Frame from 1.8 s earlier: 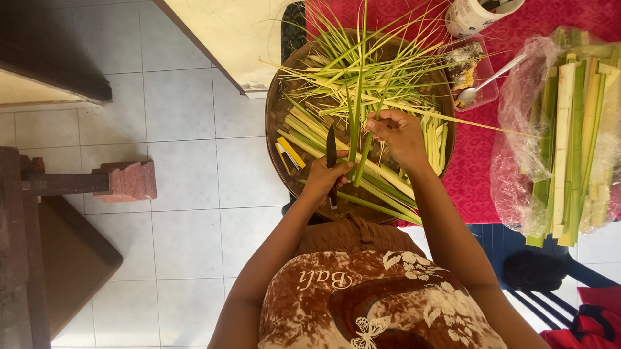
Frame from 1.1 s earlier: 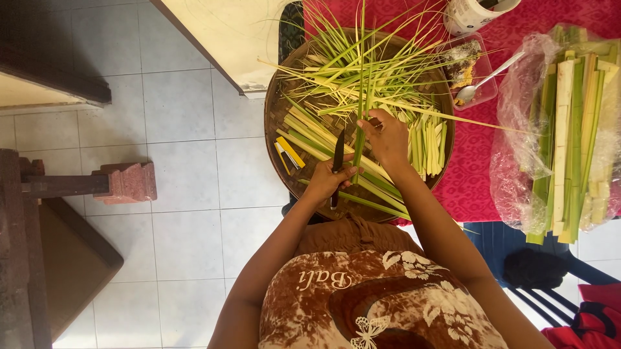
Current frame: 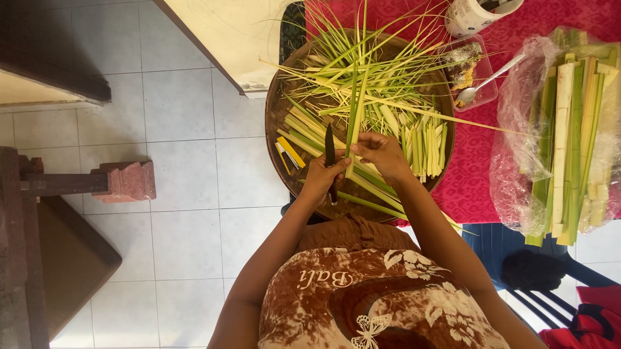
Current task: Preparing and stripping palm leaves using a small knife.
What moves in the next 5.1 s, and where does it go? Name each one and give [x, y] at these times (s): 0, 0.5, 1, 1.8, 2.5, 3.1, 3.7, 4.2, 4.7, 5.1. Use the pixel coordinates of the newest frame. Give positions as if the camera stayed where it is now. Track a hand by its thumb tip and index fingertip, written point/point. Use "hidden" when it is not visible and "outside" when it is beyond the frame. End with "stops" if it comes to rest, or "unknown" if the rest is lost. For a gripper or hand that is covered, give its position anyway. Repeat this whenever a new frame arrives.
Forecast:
small black knife: [330, 155] [329, 153] [333, 154] [325, 155] [330, 157] [326, 158] [347, 160] [354, 160] [349, 150] [347, 144]
narrow green and yellow palm leaf strips: [357, 111] [359, 109] [357, 110] [349, 109] [357, 105] [359, 106] [365, 107] [372, 105] [363, 104] [359, 107]
left hand: [348, 161]/[348, 154] [346, 158]/[348, 150] [350, 164]/[349, 150] [345, 159]/[342, 151] [351, 161]/[349, 148] [349, 162]/[347, 149] [352, 160]/[360, 155] [355, 168]/[360, 145] [350, 158]/[356, 136] [349, 148]/[353, 125]
right hand: [355, 147]/[353, 141] [360, 145]/[360, 134] [356, 144]/[359, 130] [352, 154]/[350, 148] [355, 152]/[354, 145] [357, 151]/[355, 151] [365, 147]/[363, 148] [367, 150]/[371, 153] [358, 159]/[357, 162] [357, 163]/[358, 165]

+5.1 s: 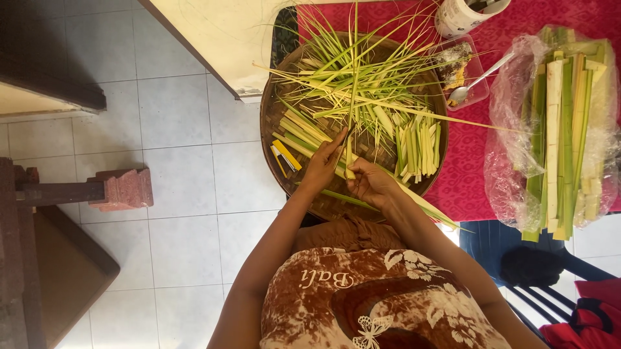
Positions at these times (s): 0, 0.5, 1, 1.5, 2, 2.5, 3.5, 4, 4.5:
small black knife: [341, 145] [321, 178] [339, 152] [345, 155] [334, 153] [298, 71] [269, 110] [254, 153] [273, 158]
narrow green and yellow palm leaf strips: [351, 109] [347, 118] [344, 109] [386, 107] [366, 98] [338, 76] hidden hidden hidden
left hand: [343, 149]/[346, 127] [332, 164]/[339, 155] [342, 154]/[344, 147] [348, 160]/[350, 151] [338, 155]/[342, 146] [313, 92]/[295, 59] [277, 114]/[272, 103] [263, 156]/[266, 150] [281, 161]/[285, 156]
right hand: [351, 164]/[353, 166] [356, 169]/[357, 169] [353, 174]/[355, 177] [387, 171]/[384, 169] [425, 159]/[433, 154] [404, 167]/[407, 160] [353, 155]/[352, 152] [329, 162]/[336, 157] [332, 170]/[336, 165]

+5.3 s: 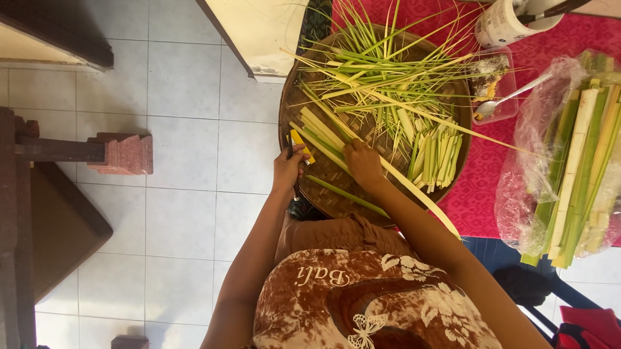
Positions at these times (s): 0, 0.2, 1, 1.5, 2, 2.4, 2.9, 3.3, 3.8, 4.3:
small black knife: [290, 148] [288, 151] [307, 107] [306, 108] [296, 109] [283, 79] [299, 92] [308, 100] [309, 102] [312, 105]
green-edged palm leaf strip: hidden hidden hidden [342, 155] [342, 155] [339, 148] [350, 144] [357, 147] [355, 150] [352, 153]
pale yellow palm leaf strip: hidden hidden hidden [352, 150] [351, 149] [350, 145] [371, 143] [367, 146] [371, 147] [357, 152]
left hand: [300, 151]/[304, 147] [298, 152]/[302, 147] [307, 121]/[297, 110] [314, 123]/[301, 115] [310, 117]/[305, 115] [303, 97]/[299, 92] [321, 95]/[314, 91] [329, 99]/[323, 95] [329, 105]/[323, 99] [331, 108]/[326, 100]
right hand: [345, 153]/[348, 150] [339, 157]/[349, 148] [343, 157]/[344, 149] [343, 159]/[343, 149] [340, 156]/[345, 145] [332, 130]/[332, 122] [362, 114]/[358, 111] [357, 121]/[355, 118] [363, 121]/[361, 117] [347, 135]/[340, 129]

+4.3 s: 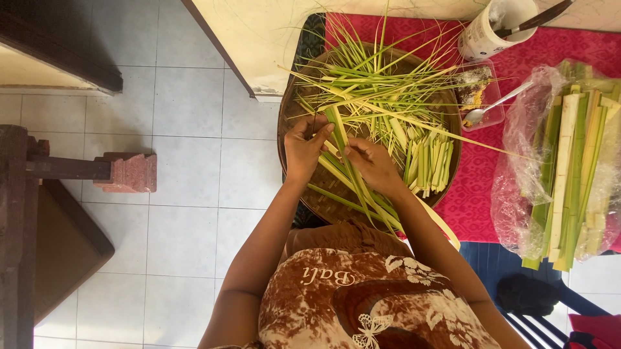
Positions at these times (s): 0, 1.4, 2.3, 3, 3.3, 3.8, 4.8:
small black knife: [312, 124] [330, 146] [337, 148] [335, 149] [338, 152] [331, 149] [354, 158]
green-edged palm leaf strip: [351, 167] [368, 86] [373, 88] [373, 94] [372, 93] [361, 90] [382, 91]
pale yellow palm leaf strip: [356, 167] [381, 93] [375, 89] [373, 95] [373, 94] [360, 90] [382, 91]
left hand: [330, 126]/[325, 119] [352, 153]/[351, 152] [358, 158]/[352, 136] [357, 156]/[356, 139] [359, 159]/[358, 141] [352, 154]/[351, 137] [356, 160]/[362, 145]
right hand: [346, 151]/[339, 146] [368, 146]/[366, 138] [362, 146]/[357, 138] [366, 142]/[363, 135] [366, 143]/[363, 136] [365, 151]/[362, 145] [372, 148]/[370, 146]

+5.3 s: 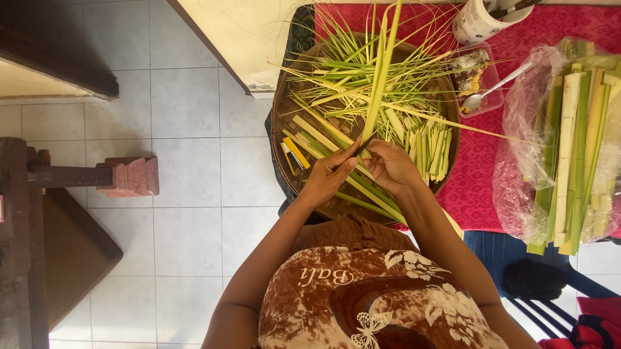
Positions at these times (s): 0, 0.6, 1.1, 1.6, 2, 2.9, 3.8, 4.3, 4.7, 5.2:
small black knife: [353, 152] [358, 150] [354, 134] [347, 147] [338, 158] [351, 154] [354, 164] [342, 157] [317, 158] [338, 156]
green-edged palm leaf strip: [376, 82] [384, 86] [371, 85] [368, 92] [367, 100] [352, 92] [360, 91] [361, 82] [335, 85] [360, 83]
pale yellow palm leaf strip: [382, 78] [395, 78] [373, 83] [368, 92] [368, 98] [395, 76] [410, 84] [421, 78] [429, 55] [380, 66]
left hand: [357, 161]/[360, 138] [354, 162]/[363, 140] [352, 143]/[358, 120] [348, 155]/[354, 138] [342, 145]/[352, 147] [353, 158]/[359, 151] [354, 168]/[359, 160] [343, 162]/[346, 152] [320, 159]/[321, 152] [343, 160]/[347, 152]
right hand: [370, 143]/[369, 145] [371, 144]/[369, 147] [360, 153]/[360, 154] [368, 157]/[370, 159] [365, 171]/[370, 172] [374, 164]/[374, 167] [390, 153]/[394, 144] [378, 116]/[378, 113] [396, 88]/[395, 85] [356, 124]/[356, 125]

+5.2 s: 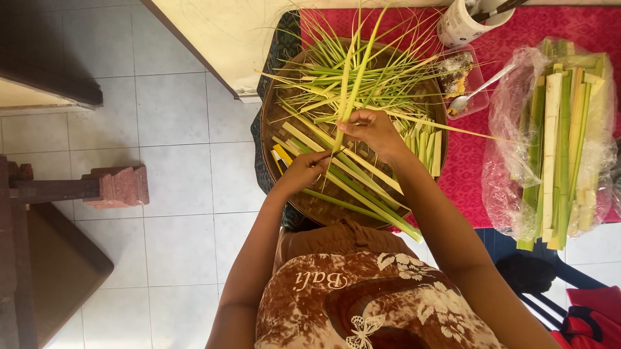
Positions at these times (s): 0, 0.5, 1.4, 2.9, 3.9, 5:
small black knife: [325, 158] [308, 160] [320, 136] [333, 133] [345, 156] [351, 154]
green-edged palm leaf strip: [344, 85] [377, 77] [395, 90] [372, 85] [360, 89] [363, 91]
pale yellow palm leaf strip: [363, 68] [385, 63] [410, 80] [378, 73] [361, 84] [365, 86]
left hand: [330, 162]/[334, 153] [306, 164]/[309, 156] [327, 132]/[324, 116] [352, 144]/[351, 138] [346, 150]/[349, 136] [349, 165]/[357, 144]
right hand: [342, 126]/[341, 127] [363, 101]/[387, 68] [357, 106]/[360, 101] [358, 126]/[355, 108] [363, 144]/[363, 141] [364, 147]/[364, 151]

